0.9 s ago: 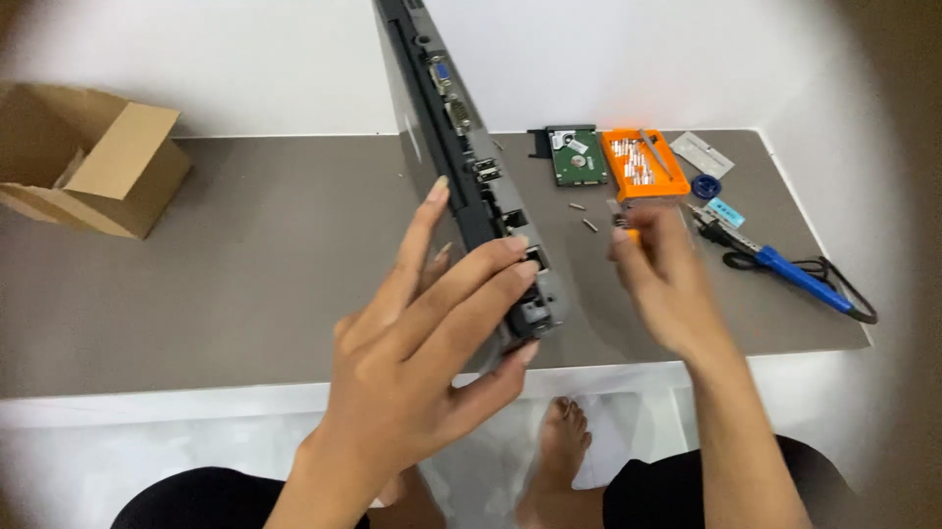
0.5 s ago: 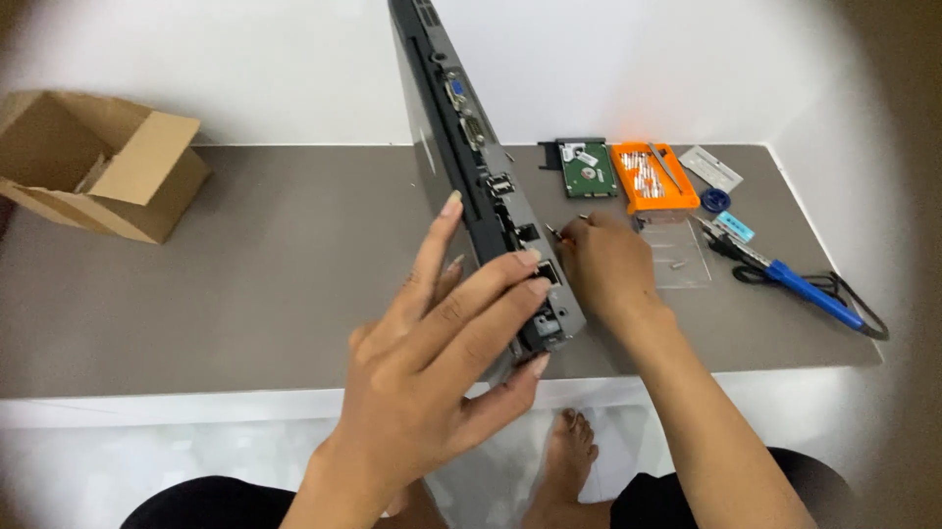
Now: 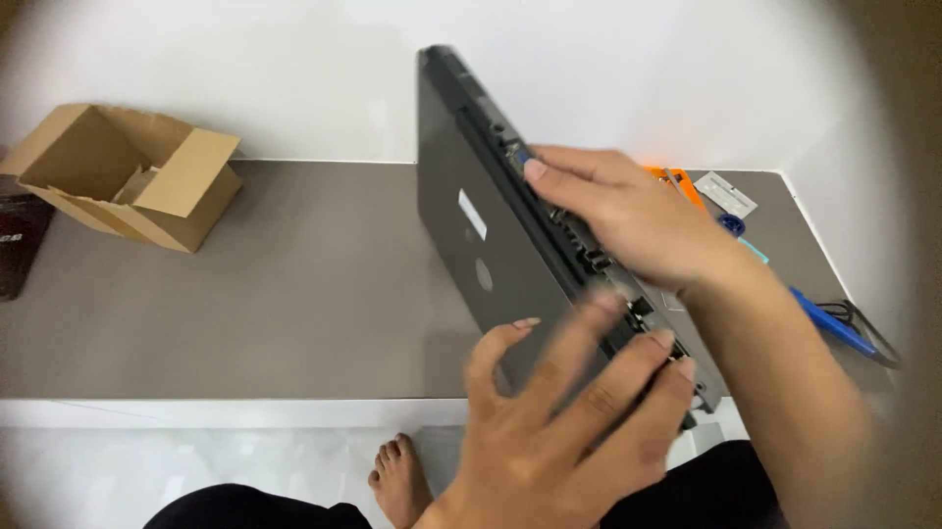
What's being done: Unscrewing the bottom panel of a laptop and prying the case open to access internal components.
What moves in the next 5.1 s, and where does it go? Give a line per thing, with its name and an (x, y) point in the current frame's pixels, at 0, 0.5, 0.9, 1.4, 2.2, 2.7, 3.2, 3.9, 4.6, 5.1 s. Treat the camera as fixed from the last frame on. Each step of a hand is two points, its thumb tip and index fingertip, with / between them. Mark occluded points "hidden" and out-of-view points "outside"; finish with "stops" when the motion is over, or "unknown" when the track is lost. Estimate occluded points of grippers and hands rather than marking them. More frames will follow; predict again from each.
dark gray laptop: (537, 242) (485, 298) (476, 307) (461, 319) (457, 298) (457, 303) (449, 322) (408, 360) (279, 420) (331, 325)
left hand: (646, 383)/(681, 375) (432, 274)/(388, 221) (435, 321)/(392, 266) (421, 311)/(397, 317) (451, 289)/(393, 274) (437, 319)/(393, 303) (436, 350)/(398, 351) (257, 458)/(111, 443) (82, 459)/outside (471, 421)/(256, 357)
right hand: (525, 163)/(491, 194) (433, 224)/(390, 236) (422, 255)/(383, 255) (430, 257)/(536, 278) (446, 232)/(534, 257) (469, 279)/(483, 286) (477, 308)/(490, 293) (500, 381)/(484, 327) (438, 380)/(391, 335) (526, 344)/(498, 297)

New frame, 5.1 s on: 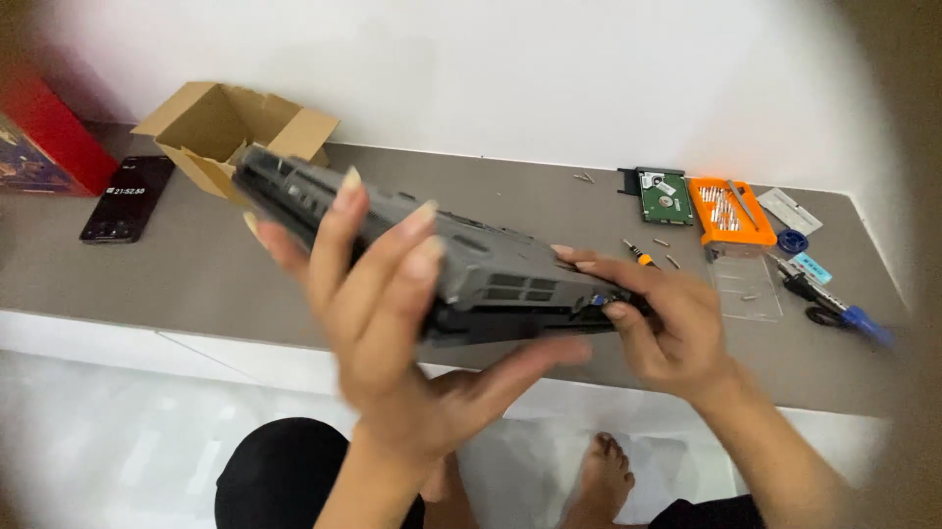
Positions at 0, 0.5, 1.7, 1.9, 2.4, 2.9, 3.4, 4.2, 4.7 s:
dark gray laptop: (456, 264) (595, 166) (670, 134) (669, 134) (668, 131) (642, 139) (609, 183) (595, 227) (633, 288)
left hand: (577, 350)/(437, 260) (729, 258)/(709, 168) (723, 244)/(734, 145) (728, 245)/(731, 152) (721, 234)/(717, 154) (783, 217)/(769, 160) (604, 222)/(556, 42) (645, 281)/(545, 236) (691, 344)/(601, 316)
right hand: (614, 307)/(587, 267) (627, 337)/(631, 312) (787, 197)/(751, 174) (790, 198)/(760, 179) (790, 186)/(756, 178) (813, 185)/(802, 143) (782, 202)/(756, 191) (851, 261)/(815, 237) (743, 305)/(686, 241)

